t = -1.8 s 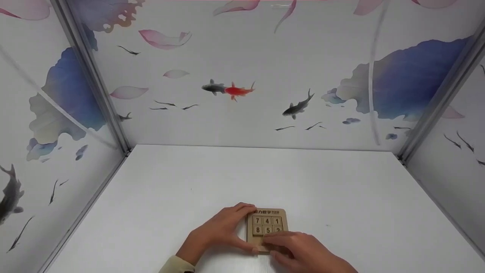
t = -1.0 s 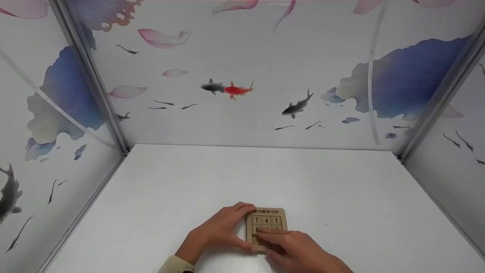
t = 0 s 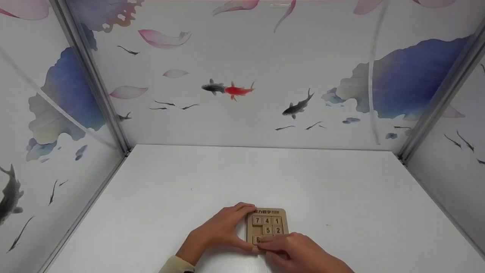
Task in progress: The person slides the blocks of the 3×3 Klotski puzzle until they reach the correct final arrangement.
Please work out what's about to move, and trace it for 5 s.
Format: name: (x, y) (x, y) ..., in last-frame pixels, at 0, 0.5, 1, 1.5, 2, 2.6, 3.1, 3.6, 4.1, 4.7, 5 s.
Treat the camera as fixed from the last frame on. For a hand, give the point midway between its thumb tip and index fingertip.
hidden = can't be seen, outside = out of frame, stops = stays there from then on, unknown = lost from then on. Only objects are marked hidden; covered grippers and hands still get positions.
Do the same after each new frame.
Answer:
right hand: (265, 250) (265, 247) (265, 238) (262, 236) (263, 238) (265, 244) (266, 245) (268, 237) (272, 233) (270, 235) (268, 235)

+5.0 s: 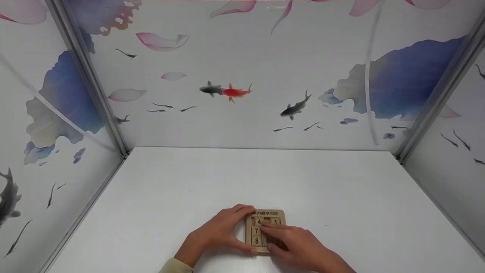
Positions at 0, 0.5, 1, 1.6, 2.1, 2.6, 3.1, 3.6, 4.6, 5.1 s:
right hand: (266, 237) (264, 235) (270, 233) (280, 229) (277, 229) (273, 230) (272, 229) (273, 229) (280, 238) (280, 236)

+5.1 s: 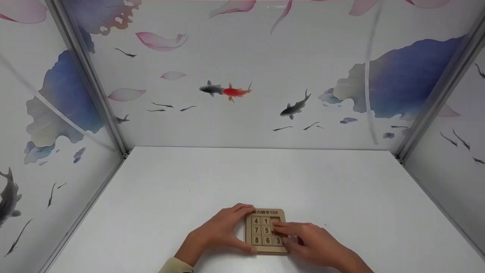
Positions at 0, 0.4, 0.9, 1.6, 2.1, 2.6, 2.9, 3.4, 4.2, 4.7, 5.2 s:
wooden number 3 tile: (278, 240) (278, 240) (278, 240) (278, 240) (278, 239) (277, 233) stops
wooden number 6 tile: (268, 240) (268, 240) (268, 240) (268, 240) (268, 240) (268, 240) (268, 240) (268, 240) (268, 239) (274, 241) (278, 240)
right hand: (279, 235) (279, 233) (278, 231) (282, 239) (283, 246) (281, 242) (280, 239) (280, 238) (274, 250) (280, 248) (280, 247)

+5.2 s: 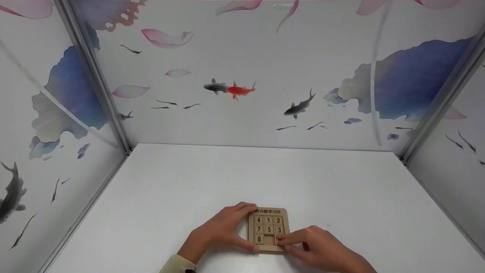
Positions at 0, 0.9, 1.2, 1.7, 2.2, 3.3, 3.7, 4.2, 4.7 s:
wooden number 8 tile: (259, 239) (259, 239) (260, 239) (268, 239) (270, 240) hidden hidden hidden hidden
right hand: (283, 246) (269, 249) (268, 251) (275, 249) (275, 249) (265, 244) (266, 248) (266, 249) (266, 241)

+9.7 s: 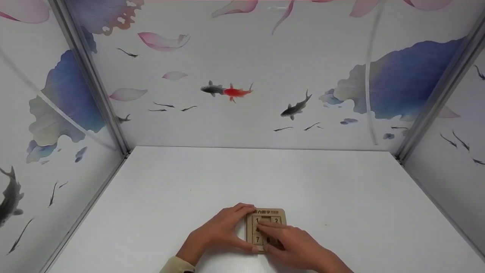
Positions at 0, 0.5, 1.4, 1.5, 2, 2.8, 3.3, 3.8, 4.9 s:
right hand: (262, 236) (262, 235) (282, 231) (282, 232) (282, 232) (273, 232) (270, 233) (271, 233) (281, 239)

